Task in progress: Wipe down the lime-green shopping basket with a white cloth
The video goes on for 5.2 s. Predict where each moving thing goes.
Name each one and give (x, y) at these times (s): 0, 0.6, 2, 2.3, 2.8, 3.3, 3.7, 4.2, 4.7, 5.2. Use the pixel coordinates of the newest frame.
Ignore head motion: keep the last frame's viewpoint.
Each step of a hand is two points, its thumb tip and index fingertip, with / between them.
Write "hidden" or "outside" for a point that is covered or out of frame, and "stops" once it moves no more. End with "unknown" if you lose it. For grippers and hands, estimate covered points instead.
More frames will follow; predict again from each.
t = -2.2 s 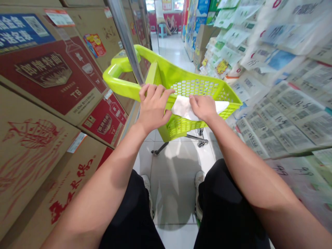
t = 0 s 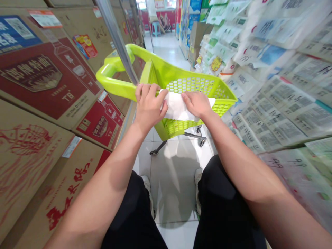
lime-green shopping basket cart: (174, 90) (171, 90) (171, 90) (170, 90) (169, 89) stops
white cloth: (185, 107) (182, 107) (186, 107) (180, 107) (184, 106) (181, 109) (173, 109) (175, 107) (183, 104) (182, 107)
left hand: (169, 102)/(171, 93) (170, 103)/(170, 94) (168, 102)/(168, 92) (173, 101)/(170, 91) (171, 101)/(168, 91) (164, 100)/(162, 94) (162, 100)/(160, 93) (169, 101)/(169, 91) (173, 102)/(170, 89) (167, 99)/(165, 95)
right hand: (180, 94)/(181, 99) (178, 94)/(180, 99) (186, 90)/(189, 100) (175, 95)/(176, 100) (180, 94)/(182, 101) (179, 96)/(183, 103) (171, 101)/(175, 100) (165, 98)/(164, 93) (173, 94)/(174, 97) (184, 91)/(185, 101)

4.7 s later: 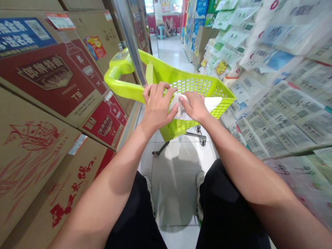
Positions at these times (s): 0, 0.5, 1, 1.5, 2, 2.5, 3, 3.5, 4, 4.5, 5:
white cloth: (189, 107) (188, 109) (189, 107) (191, 109) (190, 109) (190, 110) (186, 107) (211, 107) (185, 107) (205, 109) (185, 109)
left hand: (181, 104)/(178, 91) (175, 101)/(173, 96) (179, 103)/(175, 93) (177, 103)/(174, 91) (183, 108)/(174, 88) (175, 104)/(171, 93) (185, 112)/(178, 90) (179, 112)/(175, 103) (180, 109)/(177, 103) (173, 106)/(169, 100) (169, 103)/(170, 97)
right hand: (180, 96)/(180, 99) (190, 93)/(191, 103) (184, 93)/(181, 100) (182, 93)/(188, 104) (178, 94)/(184, 104) (181, 94)/(188, 106) (176, 96)/(177, 99) (213, 90)/(207, 99) (178, 96)/(175, 98) (198, 96)/(201, 102) (178, 99)/(181, 102)

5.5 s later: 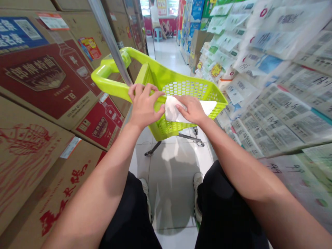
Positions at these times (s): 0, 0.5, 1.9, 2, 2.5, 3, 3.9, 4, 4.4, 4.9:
white cloth: (184, 110) (177, 111) (186, 112) (181, 110) (184, 112) (178, 111) (177, 113) (177, 113) (192, 112) (175, 110)
left hand: (168, 105)/(165, 97) (161, 103)/(162, 97) (170, 107)/(166, 95) (172, 108)/(167, 96) (162, 107)/(161, 93) (171, 109)/(170, 90) (169, 110)/(167, 90) (166, 109)/(165, 90) (164, 109)/(162, 94) (166, 110)/(167, 95)
right hand: (180, 104)/(177, 99) (172, 103)/(178, 105) (179, 108)/(188, 106) (172, 107)/(182, 104) (178, 109)/(185, 106) (165, 104)/(175, 101) (164, 103)/(175, 103) (163, 104)/(174, 104) (184, 107)/(194, 106) (161, 103)/(168, 101)

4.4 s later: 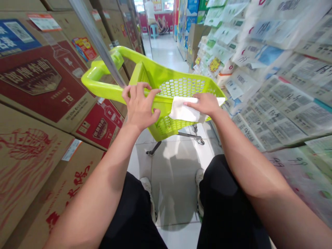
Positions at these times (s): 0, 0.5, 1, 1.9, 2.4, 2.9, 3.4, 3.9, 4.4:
white cloth: (191, 109) (173, 108) (182, 108) (189, 108) (190, 109) (174, 109) (206, 110) (177, 110) (196, 110)
left hand: (162, 107)/(158, 91) (163, 108)/(164, 92) (165, 107)/(163, 92) (160, 105)/(164, 94) (166, 104)/(167, 94) (166, 103)/(163, 91) (156, 98)/(154, 95) (166, 102)/(161, 98) (156, 98)/(155, 95)
right hand: (182, 104)/(192, 103) (158, 101)/(166, 98) (178, 101)/(181, 104) (186, 102)/(193, 103) (186, 101)/(192, 103) (165, 99)/(172, 102) (204, 102)/(208, 104) (171, 100)/(175, 104) (192, 102)/(195, 105)

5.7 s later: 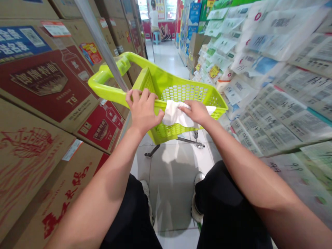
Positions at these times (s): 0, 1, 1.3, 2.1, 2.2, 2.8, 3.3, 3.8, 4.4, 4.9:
white cloth: (184, 114) (169, 115) (177, 116) (168, 116) (170, 116) (174, 115) (183, 114) (176, 113) (175, 114) (185, 115)
left hand: (165, 109)/(159, 101) (150, 106)/(153, 100) (147, 110)/(151, 97) (155, 107)/(151, 103) (155, 105)/(151, 104) (160, 106)/(158, 102) (162, 108)/(160, 102) (155, 106)/(155, 102) (161, 105)/(159, 98) (158, 102)/(155, 101)
right hand: (179, 108)/(183, 109) (156, 108)/(164, 108) (170, 112)/(182, 112) (163, 102)/(170, 111) (171, 102)/(176, 111) (164, 99)/(171, 108) (179, 100)/(183, 108) (174, 102)/(179, 111) (161, 103)/(168, 109) (176, 110)/(181, 110)

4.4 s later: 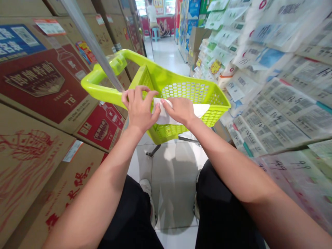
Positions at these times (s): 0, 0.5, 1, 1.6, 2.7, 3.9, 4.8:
white cloth: (175, 112) (186, 113) (172, 113) (180, 112) (172, 112) (187, 112) (169, 120)
right hand: (160, 101)/(168, 107) (176, 109)/(181, 108) (157, 104)/(161, 103) (170, 100)/(176, 107) (157, 105)/(164, 103) (179, 110)/(190, 109) (177, 121)/(190, 127)

